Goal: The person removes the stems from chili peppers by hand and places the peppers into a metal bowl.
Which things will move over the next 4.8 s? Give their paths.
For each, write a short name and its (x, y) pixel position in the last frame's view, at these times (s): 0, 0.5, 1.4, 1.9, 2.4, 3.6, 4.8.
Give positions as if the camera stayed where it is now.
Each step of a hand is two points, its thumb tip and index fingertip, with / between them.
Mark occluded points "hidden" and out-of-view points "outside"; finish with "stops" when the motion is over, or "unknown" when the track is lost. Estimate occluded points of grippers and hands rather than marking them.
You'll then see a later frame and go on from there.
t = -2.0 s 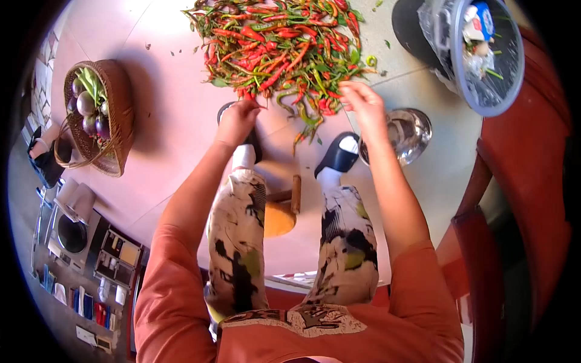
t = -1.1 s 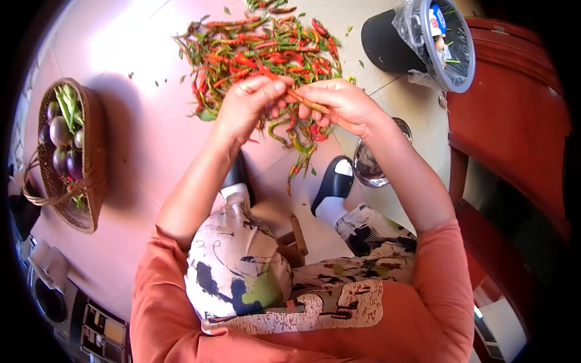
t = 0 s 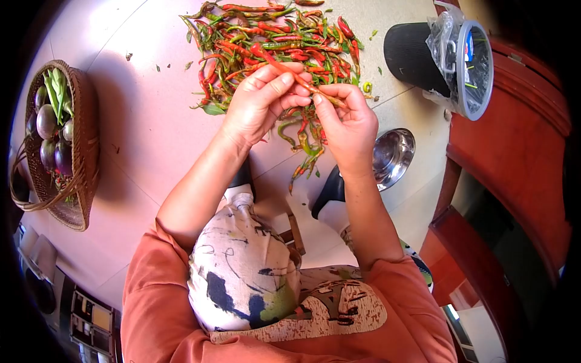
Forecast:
long orange-red chili pepper: (298, 79) (297, 77) (279, 72) (267, 68) (280, 80) (293, 131) hidden
left hand: (287, 73)/(301, 66) (286, 77)/(299, 72) (281, 74)/(288, 70) (262, 66)/(273, 69) (283, 77)/(291, 86) (289, 146)/(284, 143) (280, 65)/(276, 59)
right hand: (318, 99)/(324, 91) (312, 100)/(321, 92) (305, 97)/(309, 90) (325, 103)/(324, 99) (334, 96)/(326, 86) (306, 146)/(304, 140) (338, 85)/(339, 70)

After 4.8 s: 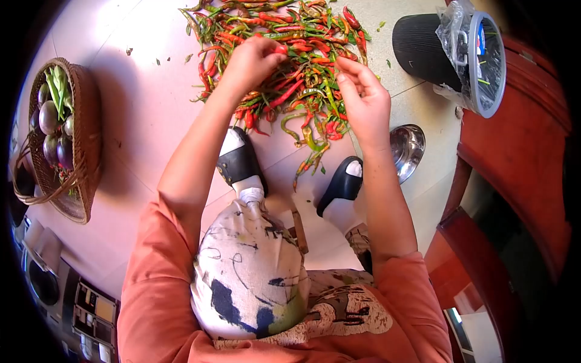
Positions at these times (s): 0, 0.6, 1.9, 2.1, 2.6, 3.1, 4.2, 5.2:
metal bowl: (404, 154) (404, 154) (404, 154) (404, 154) (404, 154) (404, 154) (397, 157) (390, 134)
curved green-red chili pepper: (281, 51) (280, 83) (286, 71) (277, 71) (271, 74) (295, 78) hidden hidden
left hand: (281, 56)/(277, 50) (271, 68)/(287, 67) (281, 74)/(294, 75) (278, 76)/(287, 75) (265, 75)/(278, 79) (264, 72)/(288, 84) (405, 150)/(389, 147) (352, 96)/(355, 102)
right hand: (342, 75)/(343, 59) (291, 64)/(287, 53) (312, 60)/(313, 67) (306, 67)/(305, 70) (326, 79)/(320, 78) (296, 81)/(293, 73) (390, 179)/(386, 179) (402, 141)/(397, 135)

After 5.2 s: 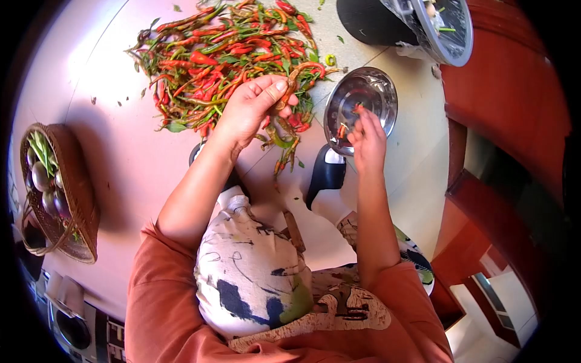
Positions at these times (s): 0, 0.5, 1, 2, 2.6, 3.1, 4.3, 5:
blemished orange chili pepper: (290, 89) (254, 109) (239, 124) (224, 108) (227, 109) (230, 115) (220, 114) (209, 114)
left hand: (282, 84)/(292, 89) (235, 98)/(255, 98) (227, 120)/(239, 118) (204, 111)/(217, 93) (205, 108)/(211, 95) (220, 117)/(216, 108) (205, 117)/(206, 103) (194, 113)/(192, 101)
right hand: (367, 115)/(361, 110) (268, 84)/(260, 79) (255, 114)/(247, 108) (289, 98)/(278, 93) (236, 104)/(232, 103) (231, 123)/(234, 121) (238, 114)/(233, 109) (223, 146)/(229, 149)

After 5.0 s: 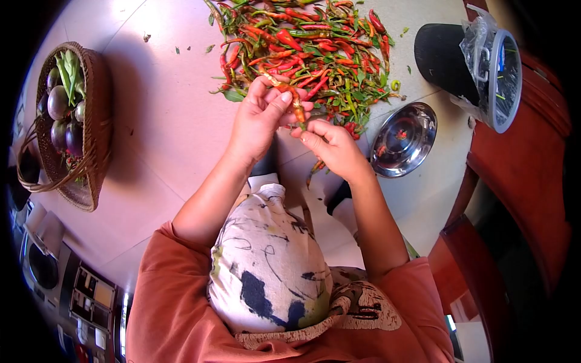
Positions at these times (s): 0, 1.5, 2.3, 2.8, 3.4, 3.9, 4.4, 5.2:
blemished orange chili pepper: (294, 100) (402, 133) (402, 133) (402, 133) hidden hidden hidden hidden
slender crimson chili pepper: (316, 88) (317, 96) (317, 108) (312, 109) (296, 85) hidden hidden hidden
small tapered red chili pepper: hidden hidden hidden hidden hidden hidden (278, 79) (291, 102)
left hand: (288, 94)/(287, 82) (340, 161)/(337, 162) (302, 94)/(315, 91) (293, 94)/(301, 93) (271, 75)/(278, 71) (483, 108)/(476, 91) (281, 89)/(275, 84) (283, 99)/(292, 97)
right hand: (301, 137)/(302, 141) (334, 106)/(327, 99) (329, 121)/(321, 121) (327, 118)/(320, 117) (343, 120)/(332, 117) (418, 151)/(419, 146) (371, 105)/(377, 94) (322, 93)/(315, 86)

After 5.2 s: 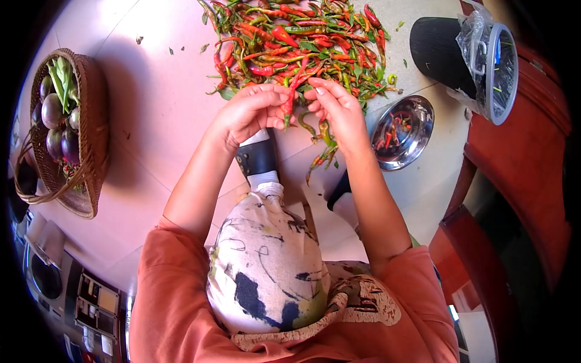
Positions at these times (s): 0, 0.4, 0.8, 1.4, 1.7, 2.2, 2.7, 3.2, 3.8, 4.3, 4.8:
small tapered red chili pepper: (290, 100) (295, 104) (295, 113) (286, 108) (292, 98) (293, 127) (269, 94) (248, 64) (259, 80) (271, 97) (272, 105)
plump split red chili pepper: hidden hidden hidden hidden hidden hidden hidden hidden (293, 65) (291, 81) (294, 93)
left hand: (282, 97)/(290, 94) (292, 108)/(297, 102) (291, 119)/(287, 114) (278, 101)/(292, 86) (282, 92)/(287, 89) (298, 128)/(302, 124) (272, 78)/(264, 73) (267, 62)/(262, 61) (274, 81)/(269, 83) (287, 72)/(302, 82) (285, 78)/(298, 92)
right hand: (320, 90)/(313, 83) (307, 106)/(305, 99) (306, 113)/(305, 109) (515, 99)/(504, 87) (335, 99)/(332, 88) (310, 131)/(310, 132) (527, 109)/(505, 74) (349, 80)/(339, 62) (302, 66)/(303, 51) (326, 61)/(326, 40) (316, 60)/(311, 67)

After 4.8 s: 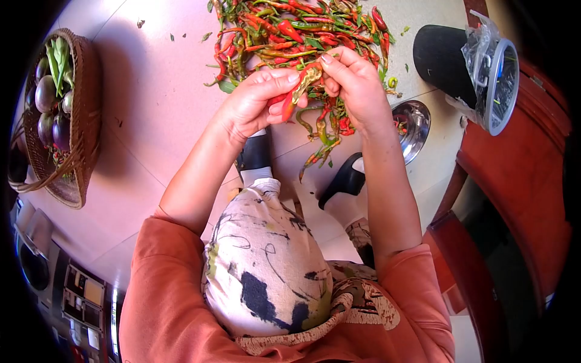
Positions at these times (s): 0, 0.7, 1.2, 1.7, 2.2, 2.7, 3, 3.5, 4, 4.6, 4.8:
small tapered red chili pepper: (277, 99) hidden hidden hidden hidden hidden hidden (258, 102) hidden hidden hidden
plump split red chili pepper: (300, 88) (303, 74) (301, 81) (296, 102) (286, 92) (284, 88) (283, 91) (272, 83) (329, 104) (391, 138) (391, 138)
left hand: (293, 72)/(305, 88) (299, 82)/(302, 78) (297, 90)/(297, 85) (289, 89)/(295, 93) (278, 83)/(284, 81) (287, 88)/(290, 90) (280, 83)/(286, 88) (257, 74)/(273, 68) (326, 94)/(334, 91) (329, 140)/(325, 148) (294, 126)/(295, 132)
right hand: (325, 57)/(320, 63) (309, 76)/(309, 74) (307, 82)/(306, 78) (316, 90)/(314, 86) (303, 98)/(298, 86) (288, 98)/(293, 95) (305, 92)/(301, 92) (370, 88)/(363, 77) (538, 129)/(529, 121) (315, 87)/(309, 78) (305, 82)/(303, 77)

